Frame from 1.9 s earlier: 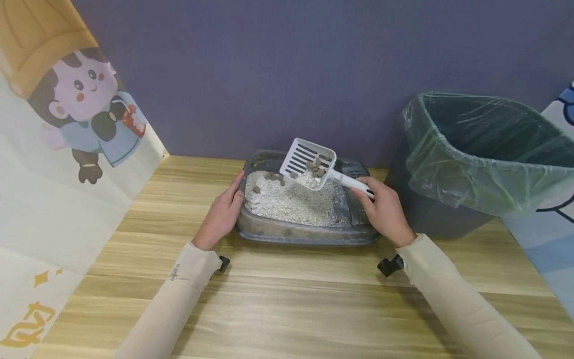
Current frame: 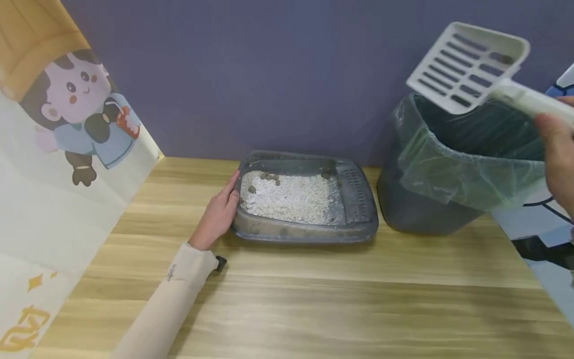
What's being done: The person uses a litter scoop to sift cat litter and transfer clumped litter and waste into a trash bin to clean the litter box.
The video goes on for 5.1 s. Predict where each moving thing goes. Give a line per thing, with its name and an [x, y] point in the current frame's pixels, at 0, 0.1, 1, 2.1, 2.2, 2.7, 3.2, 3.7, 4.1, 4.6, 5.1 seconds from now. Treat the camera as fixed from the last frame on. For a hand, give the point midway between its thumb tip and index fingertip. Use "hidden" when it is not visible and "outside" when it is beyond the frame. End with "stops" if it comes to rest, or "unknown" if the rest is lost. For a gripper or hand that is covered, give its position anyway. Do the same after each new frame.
white slotted litter scoop: hidden hidden [285, 209] [274, 186] [277, 184] [297, 170] [302, 167] [305, 169] [301, 179] stops

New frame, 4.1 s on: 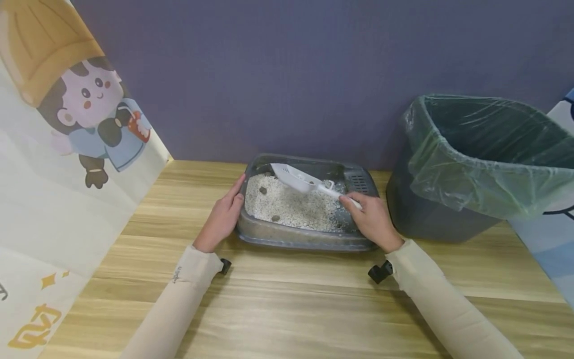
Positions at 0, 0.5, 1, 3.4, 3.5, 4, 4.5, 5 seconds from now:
white slotted litter scoop: [307, 183] [309, 185] [308, 188] [462, 95] [411, 117] [321, 181] [304, 184] [283, 185]
right hand: [343, 200] [343, 196] [346, 198] [516, 105] [476, 118] [349, 166] [333, 177] [315, 181]

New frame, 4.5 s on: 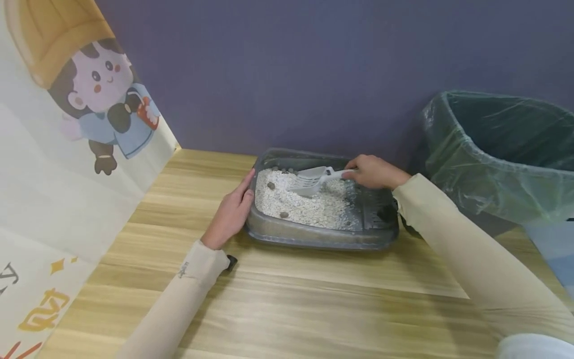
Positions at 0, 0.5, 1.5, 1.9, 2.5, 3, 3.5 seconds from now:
white slotted litter scoop: [316, 179] [293, 179] [297, 182] [290, 180] [298, 173] [319, 174] [328, 164]
right hand: [345, 174] [327, 177] [332, 186] [327, 185] [340, 181] [361, 185] [372, 179]

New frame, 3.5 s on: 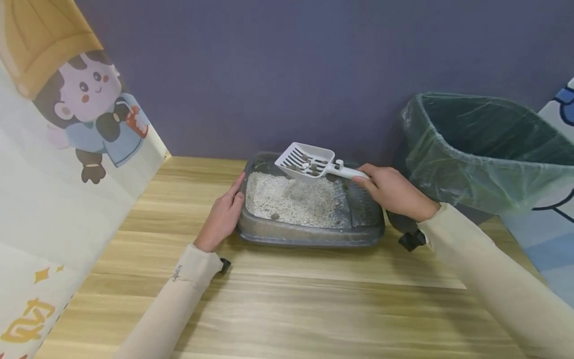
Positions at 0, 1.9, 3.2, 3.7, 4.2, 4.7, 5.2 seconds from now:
white slotted litter scoop: [316, 165] [400, 132] [300, 181] [291, 182] [302, 210] [281, 209] [284, 200]
right hand: [357, 178] [467, 143] [331, 177] [327, 179] [334, 207] [314, 211] [327, 205]

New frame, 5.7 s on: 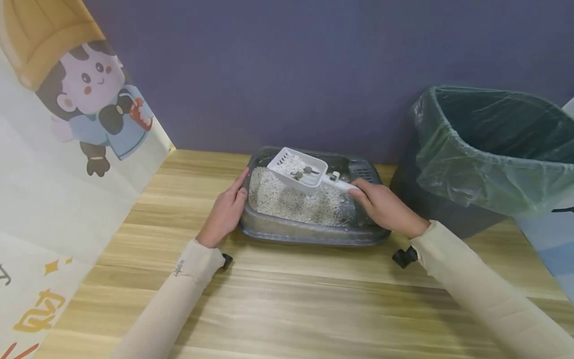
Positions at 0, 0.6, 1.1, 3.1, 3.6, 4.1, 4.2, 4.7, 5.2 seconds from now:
white slotted litter scoop: [309, 174] [317, 167] [322, 165] hidden hidden hidden [369, 158] [325, 201] [301, 198]
right hand: [353, 194] [361, 183] [366, 188] unknown

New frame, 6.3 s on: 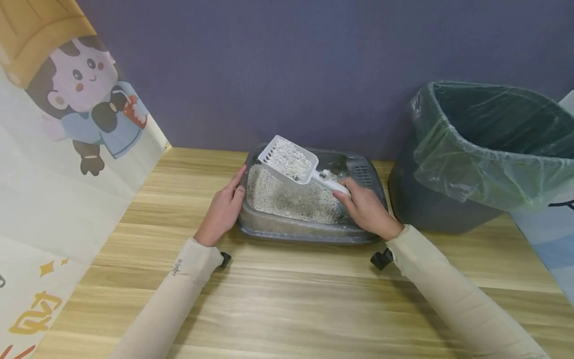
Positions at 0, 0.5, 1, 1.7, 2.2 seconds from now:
white slotted litter scoop: [300, 166] [306, 168] [302, 175] [303, 176] [323, 148]
right hand: [339, 191] [343, 187] [339, 194] [339, 190] [365, 170]

